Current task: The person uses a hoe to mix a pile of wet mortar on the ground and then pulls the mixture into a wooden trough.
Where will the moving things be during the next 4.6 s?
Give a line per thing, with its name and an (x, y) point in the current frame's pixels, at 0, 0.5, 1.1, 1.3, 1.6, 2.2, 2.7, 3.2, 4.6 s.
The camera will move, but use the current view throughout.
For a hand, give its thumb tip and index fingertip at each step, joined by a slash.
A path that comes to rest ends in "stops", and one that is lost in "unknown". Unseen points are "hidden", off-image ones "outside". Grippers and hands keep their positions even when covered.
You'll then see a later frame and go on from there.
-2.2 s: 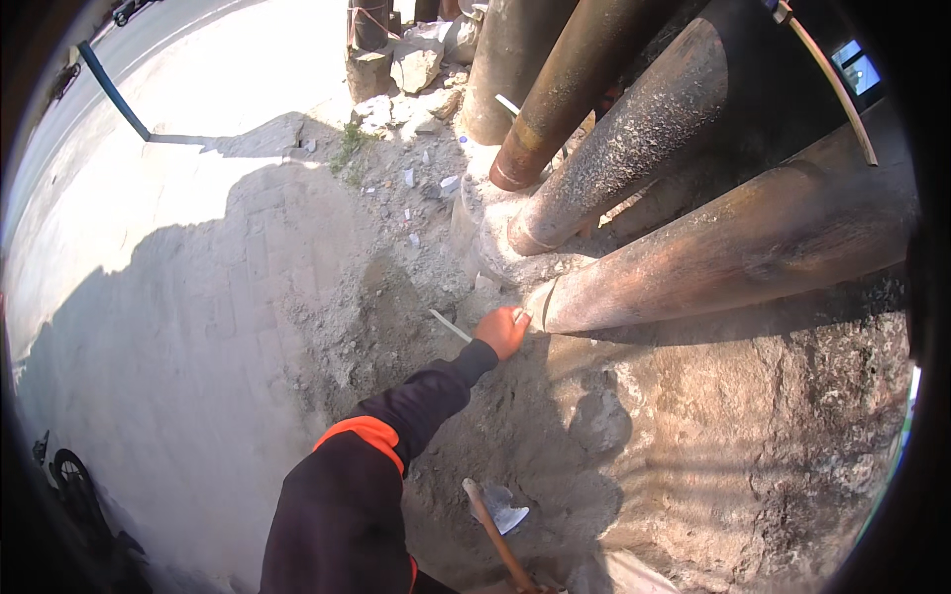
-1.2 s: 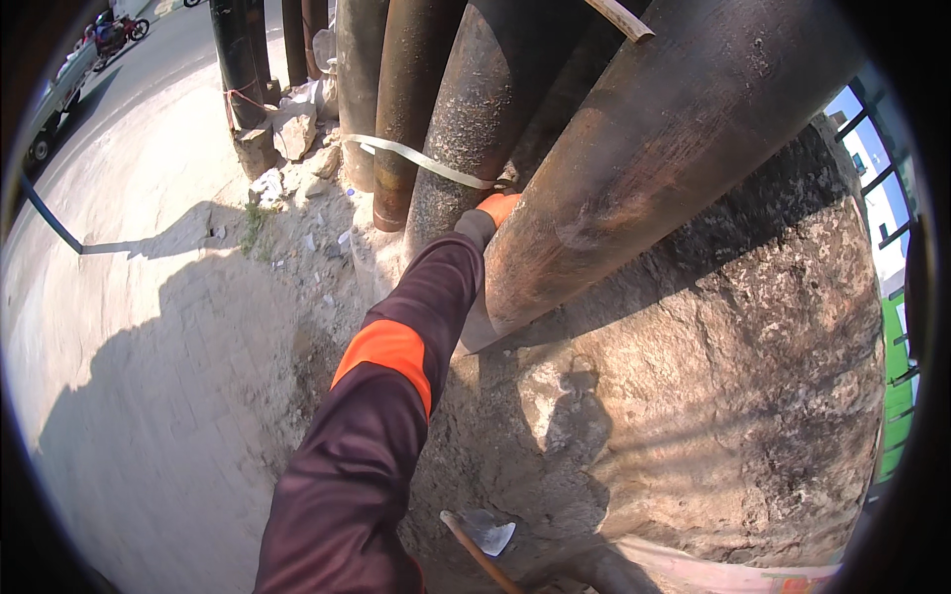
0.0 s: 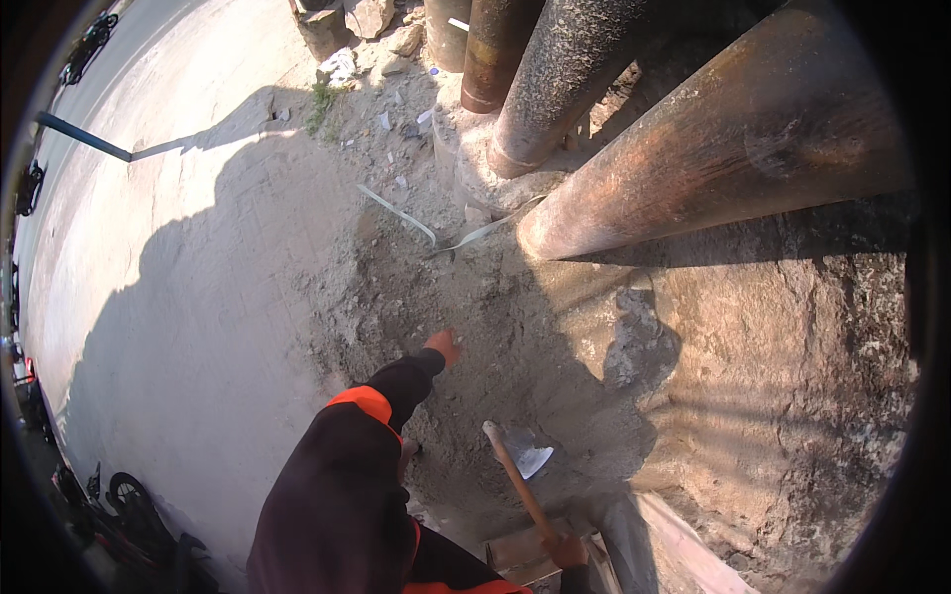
hoe with wooden handle: (517, 478) (483, 479) (321, 352) (308, 356) (304, 353) (308, 353) stops
white plastic strap: (434, 242) (434, 242) (434, 242) (434, 242) (430, 278) outside (532, 161) (550, 152) hidden
left hand: (449, 348)/(437, 339) (486, 465)/(488, 478) (321, 393)/(326, 391) (301, 418)/(298, 403) (298, 420)/(295, 405) (311, 408)/(309, 392) stops
right hand: (538, 541)/(551, 537) (500, 572)/(517, 564) (470, 318)/(474, 303) (457, 245)/(454, 231) (474, 270)/(479, 269) (597, 97)/(576, 118) (587, 125)/(589, 131) (648, 76)/(635, 72) (693, 31)/(671, 16)

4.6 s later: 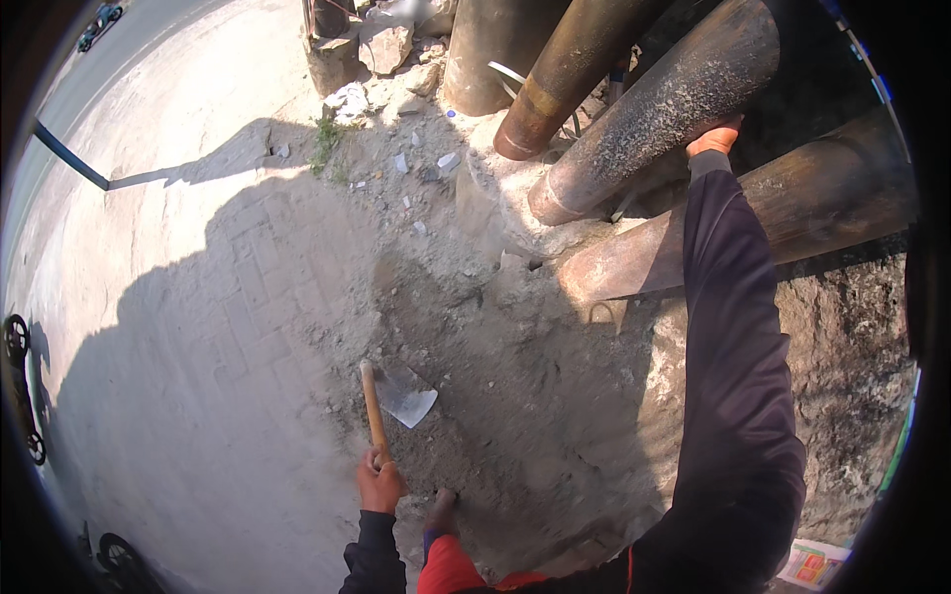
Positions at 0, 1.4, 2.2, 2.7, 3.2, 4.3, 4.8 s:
hoe with wooden handle: (376, 411) (414, 288) (465, 396) (546, 513) outside (275, 381) (469, 471)
left hand: (388, 467)/(380, 449) (453, 327)/(441, 329) (490, 434)/(472, 431) (530, 481)/(526, 483) outside (350, 424)/(337, 420) (495, 499)/(490, 503)
right hand: (737, 109)/(716, 91) (463, 381)/(469, 381) (496, 457)/(498, 462) (584, 568)/(584, 571) outside (374, 488)/(383, 471) (498, 524)/(498, 532)

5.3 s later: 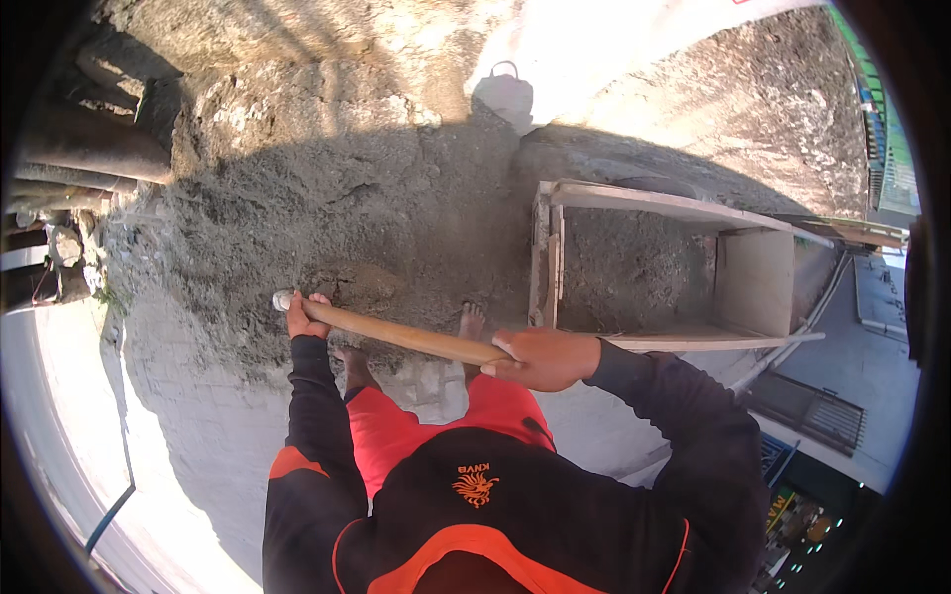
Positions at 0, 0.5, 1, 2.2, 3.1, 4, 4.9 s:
hoe with wooden handle: (379, 330) (666, 331) (314, 356) (222, 320) (637, 310) (264, 363) (237, 350)
left hand: (306, 289)/(310, 293) (639, 293)/(635, 299) (286, 338)/(293, 343) (261, 314)/(264, 318) (564, 257)/(565, 263) (285, 346)/(290, 349) (278, 331)/(280, 334)
right hand: (494, 371)/(516, 358) (762, 399)/(765, 394) (428, 404)/(442, 386) (245, 330)/(255, 334) (775, 366)/(764, 372) (335, 390)/(337, 379) (266, 370)/(267, 369)

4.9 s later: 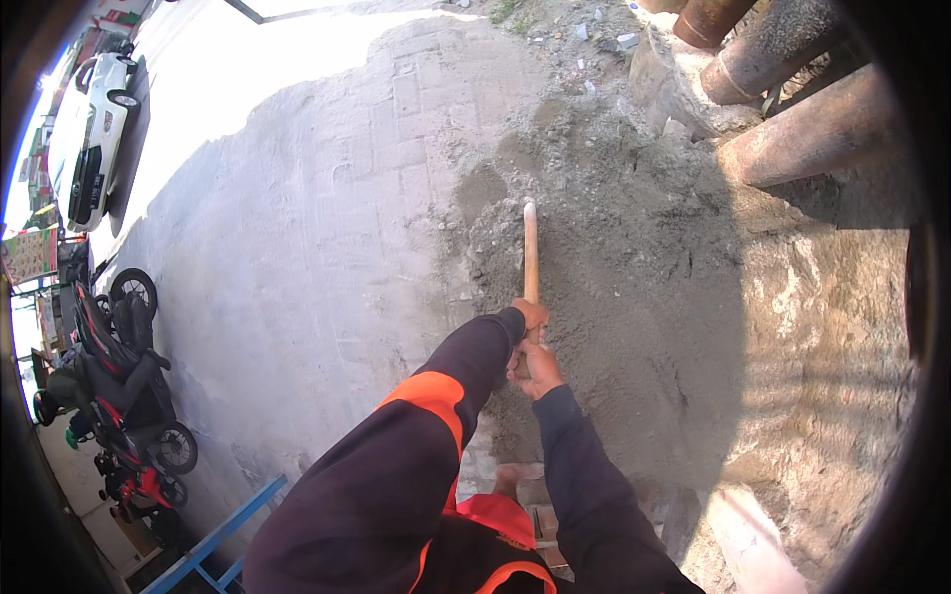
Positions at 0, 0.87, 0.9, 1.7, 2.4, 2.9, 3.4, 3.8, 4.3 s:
hoe with wooden handle: (530, 267) outside outside (657, 374) (593, 370) (621, 496) outside (576, 527) (561, 267)
left hand: (554, 320)/(549, 322) (635, 534)/(627, 536) (631, 556)/(624, 558) (680, 431)/(669, 400) (423, 389)/(412, 387) (597, 488)/(625, 473) outside (568, 525)/(575, 524) (422, 328)/(422, 282)
right hand: (527, 343)/(528, 343) outside outside (594, 495)/(613, 486) (594, 419)/(600, 416) (619, 559)/(628, 547) outside (547, 586)/(560, 580) (574, 374)/(587, 367)

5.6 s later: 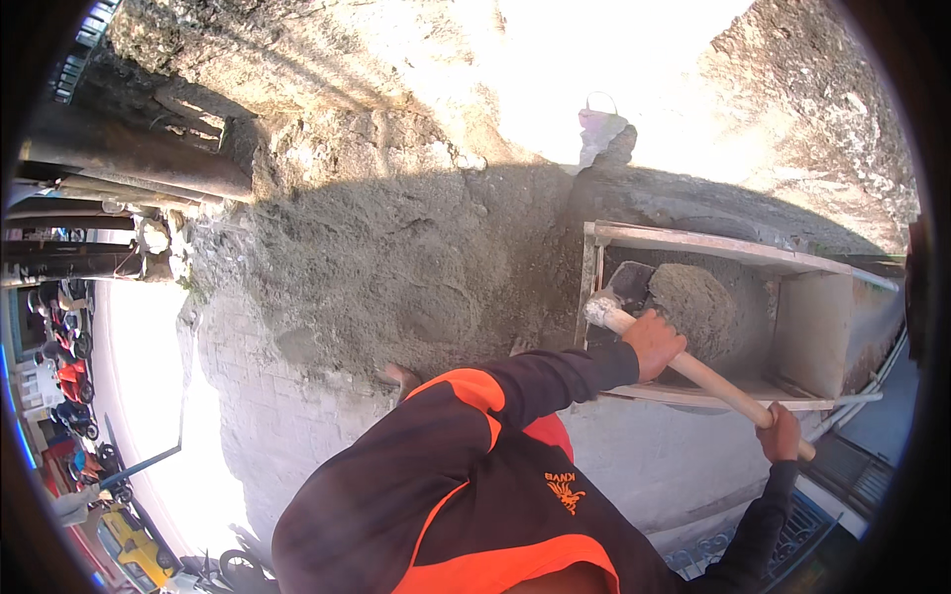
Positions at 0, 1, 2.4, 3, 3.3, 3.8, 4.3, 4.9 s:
hoe with wooden handle: (672, 356) (219, 300) (682, 380) (313, 387) (348, 335) (453, 318) (609, 365) (517, 337)
left hand: (653, 356)/(659, 349) (372, 465)/(371, 464) (667, 390)/(674, 375) (284, 394)/(279, 380) (285, 438)/(277, 434) (372, 419)/(369, 419) (556, 325)/(560, 334) (520, 316)/(518, 319)
right hand: (755, 423)/(762, 417) (267, 309)/(283, 298) (753, 419)/(763, 407) (373, 392)/(373, 377) (398, 339)/(400, 330) (475, 334)/(481, 330) (679, 397)/(676, 383) (589, 439)/(604, 436)

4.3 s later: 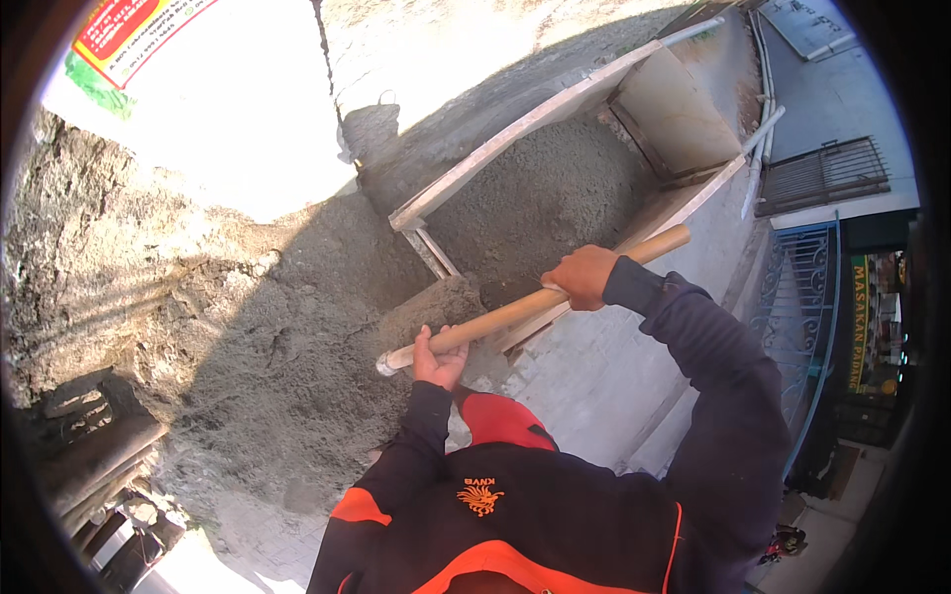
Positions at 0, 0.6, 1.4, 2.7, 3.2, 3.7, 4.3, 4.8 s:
hoe with wooden handle: (490, 322) (398, 367) (246, 351) (362, 394) (595, 252) (281, 457) (273, 449) (297, 426)
left hand: (421, 327)/(435, 328) (383, 351)/(386, 353) (265, 353)/(265, 358) (327, 386)/(330, 390) (571, 226)/(574, 233) (248, 454)/(255, 457) (345, 530)/(354, 527) (329, 485)/(313, 486)
right hand: (575, 296)/(562, 286) (539, 388)/(550, 372) (317, 398)/(326, 390) (468, 378)/(465, 358) (747, 288)/(750, 277) (403, 425)/(402, 409) (311, 430)/(311, 417) (329, 410)/(332, 398)

